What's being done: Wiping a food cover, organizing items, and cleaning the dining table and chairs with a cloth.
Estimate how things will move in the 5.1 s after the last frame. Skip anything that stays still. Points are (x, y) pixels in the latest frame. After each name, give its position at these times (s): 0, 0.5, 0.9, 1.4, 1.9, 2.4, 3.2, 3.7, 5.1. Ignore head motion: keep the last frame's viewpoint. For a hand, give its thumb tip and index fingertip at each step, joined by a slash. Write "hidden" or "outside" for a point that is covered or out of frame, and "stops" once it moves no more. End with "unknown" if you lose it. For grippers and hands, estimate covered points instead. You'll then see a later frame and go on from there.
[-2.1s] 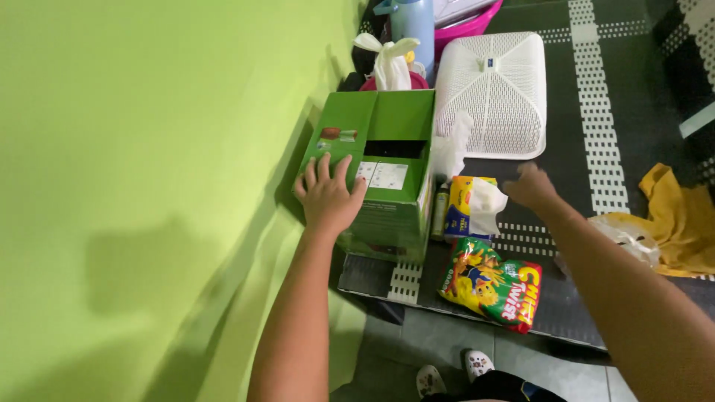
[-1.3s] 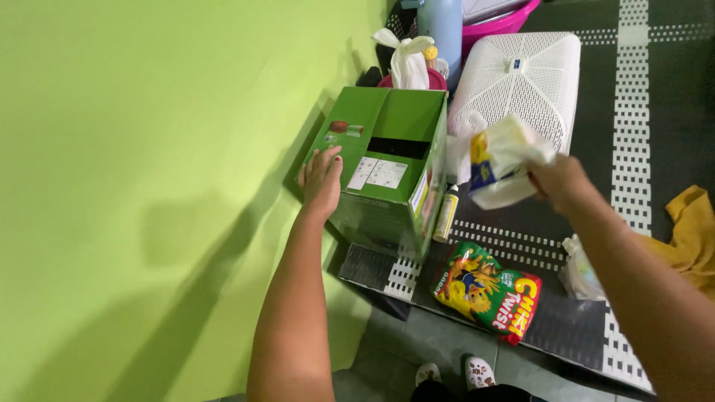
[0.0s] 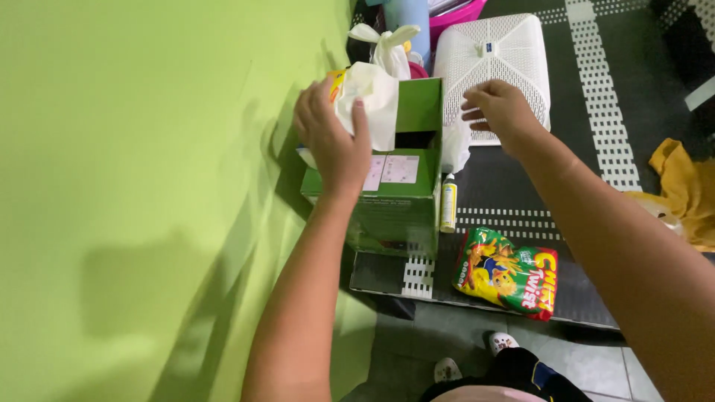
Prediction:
yellow and blue tissue pack: (360, 109) (342, 143) stops
small white plastic bag: (456, 147) (461, 153) (511, 151) (567, 149) (586, 131) (629, 115) (620, 93) (618, 100) (615, 132)
white mesh food cover: (493, 74) (493, 74) (493, 74) (493, 74) (493, 74) (493, 74) (493, 74) (493, 74) (499, 87)
left hand: (359, 103)/(330, 76) (454, 102)/(450, 88) (479, 126)/(461, 117) (524, 163)/(513, 159) (569, 90)/(570, 95) (589, 86)/(588, 89) (588, 77)/(592, 55) (605, 50)/(612, 40) (498, 164)/(495, 166)
right hand: (469, 91)/(466, 98) (443, 154)/(450, 131) (519, 136)/(516, 137) (605, 134)/(611, 115) (615, 97)/(602, 87) (619, 61)/(608, 53) (621, 82)/(620, 68) (623, 49)/(599, 33) (627, 131)/(634, 116)

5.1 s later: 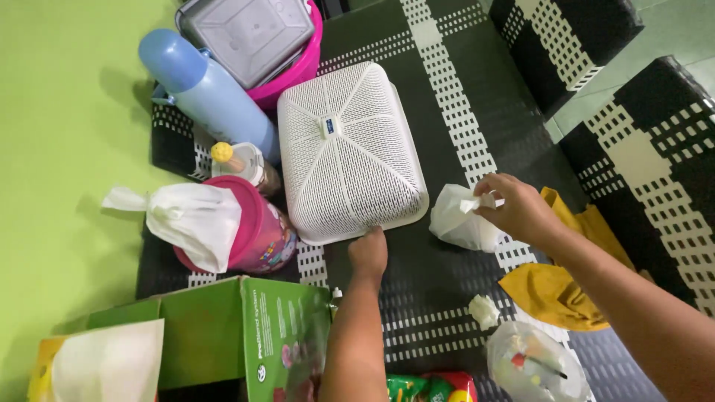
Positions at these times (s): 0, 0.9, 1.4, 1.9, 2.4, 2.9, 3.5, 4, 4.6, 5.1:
small white plastic bag: (464, 219) (353, 242) hidden hidden hidden hidden hidden hidden hidden hidden
white mesh food cover: (350, 152) (334, 129) (328, 134) (346, 160) (337, 185) stops
small clear bottle with yellow label: (336, 299) (336, 299) (336, 299) (345, 299) (354, 300) (363, 300) (362, 309) (330, 399) (86, 343) (52, 206)
Chiki Twist snack bag: (431, 389) (431, 389) (431, 389) (431, 389) (431, 389) (431, 389) (431, 389) (413, 385) (320, 237) (168, 145)
left hand: (377, 235)/(375, 236) (364, 177)/(360, 173) (369, 182)/(367, 179) (384, 233)/(384, 237) (352, 273)/(348, 273) (365, 305)/(355, 297) (384, 307)/(356, 287) (359, 380)/(319, 355) (90, 300)/(67, 288) (70, 175)/(56, 171)
right hand: (476, 213)/(478, 194) (352, 222)/(359, 210) (326, 226)/(327, 212) (431, 228)/(436, 226) (442, 253)/(446, 250) (435, 286)/(434, 272) (425, 349)/(456, 306) (406, 332)/(420, 333) (340, 163)/(369, 154) (150, 59)/(204, 63)

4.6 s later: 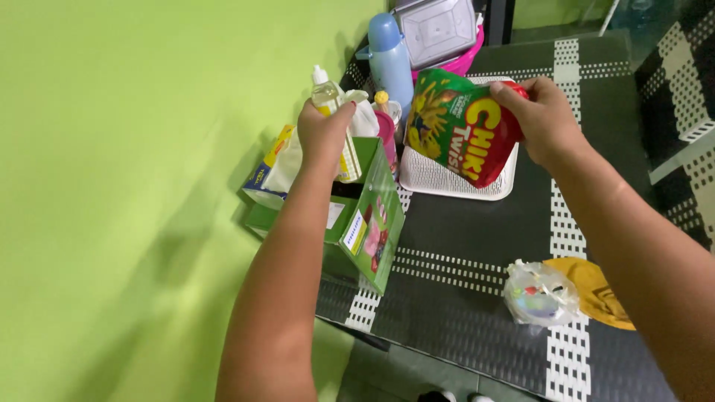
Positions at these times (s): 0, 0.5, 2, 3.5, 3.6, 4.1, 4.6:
small clear bottle with yellow label: (335, 125) (325, 69) (365, 66) (434, 252) (435, 248) (432, 226) (442, 196)
Chiki Twist snack bag: (464, 126) (398, 63) (321, 114) stops
clear plastic bag with small items: (541, 295) (541, 295) (541, 295) (440, 202) (418, 193) (414, 188) (414, 188)
yellow cloth: (592, 290) (592, 290) (592, 290) (592, 290) (592, 290) (592, 290) (649, 293)
left hand: (352, 103)/(339, 98) (346, 61)/(338, 58) (384, 36)/(373, 43) (447, 250)/(438, 241) (445, 247)/(436, 236) (438, 226)/(430, 213) (442, 223)/(419, 216)
right hand: (495, 89)/(509, 99) (418, 14)/(434, 28) (380, 96)/(378, 69) (449, 219)/(437, 180) (427, 207)/(411, 166) (452, 196)/(451, 179) (614, 287)/(663, 267)

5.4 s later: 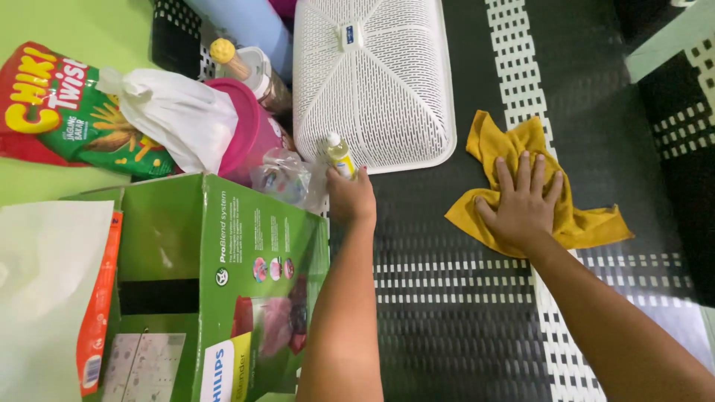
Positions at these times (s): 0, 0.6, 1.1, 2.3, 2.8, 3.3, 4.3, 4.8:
crumpled white tissue: hidden hidden (365, 237) outside outside outside hidden hidden
yellow cloth: (525, 190) (483, 219) (404, 224) outside outside outside (449, 158) (452, 28)
left hand: (362, 167)/(336, 172) (341, 177)/(331, 188) (358, 199)/(335, 201) outside (376, 397)/(380, 400) (445, 347)/(448, 352) (408, 189)/(406, 192) (418, 212)/(416, 216)
right hand: (478, 200)/(501, 157) (445, 235)/(452, 193) (373, 229)/(374, 189) outside outside/(451, 382) outside/(705, 398) (424, 183)/(421, 152) (423, 48)/(425, 22)

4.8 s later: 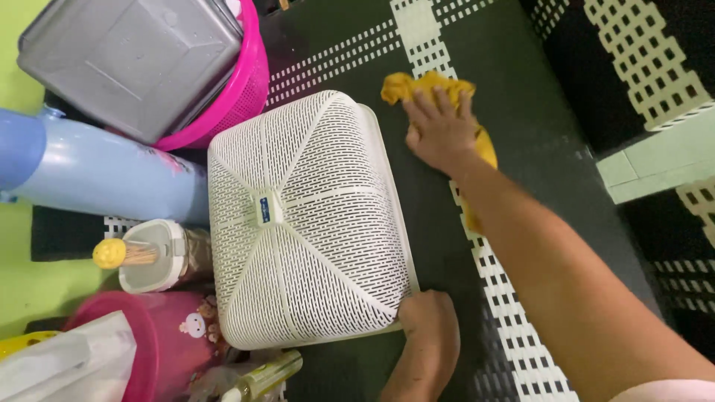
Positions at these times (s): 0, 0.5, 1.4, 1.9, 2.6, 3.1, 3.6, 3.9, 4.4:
yellow cloth: (447, 117) (581, 230) outside outside (697, 123) outside outside outside (601, 214)
black chair with floral seat: (676, 251) (676, 251) (676, 251) (676, 251) (642, 226) (699, 267) outside outside outside
left hand: (439, 324)/(437, 328) (428, 326)/(432, 329) outside outside outside outside (711, 293)/(656, 302) (638, 356)/(629, 345) (565, 322)/(577, 287)
right hand: (412, 130)/(408, 98) (538, 228)/(581, 192) outside outside (688, 126)/(710, 88) outside outside outside (611, 249)/(585, 217)

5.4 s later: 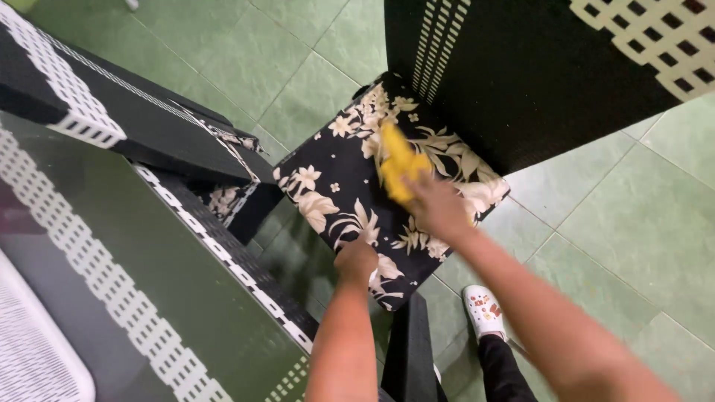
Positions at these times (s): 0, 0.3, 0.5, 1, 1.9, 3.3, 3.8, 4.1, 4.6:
crumpled white tissue: hidden (378, 275) (406, 247) (585, 66) (381, 125) (176, 82) (142, 89) (134, 72) (17, 144)
yellow cloth: (402, 165) (478, 231) (642, 266) outside outside outside outside outside outside
black chair with floral seat: (447, 140) (447, 140) (447, 140) (463, 49) (448, 184) (350, 221) (350, 221) (350, 221) hidden
left hand: (370, 248)/(364, 227) (369, 253)/(355, 229) (373, 241)/(357, 214) outside (365, 57)/(344, 41) (138, 47)/(117, 59) (155, 56)/(137, 77) (150, 44)/(143, 75) outside
right hand: (411, 204)/(402, 177) (494, 253)/(485, 249) (640, 220)/(652, 212) outside (446, 79)/outside outside (67, 25)/(33, 3) outside outside

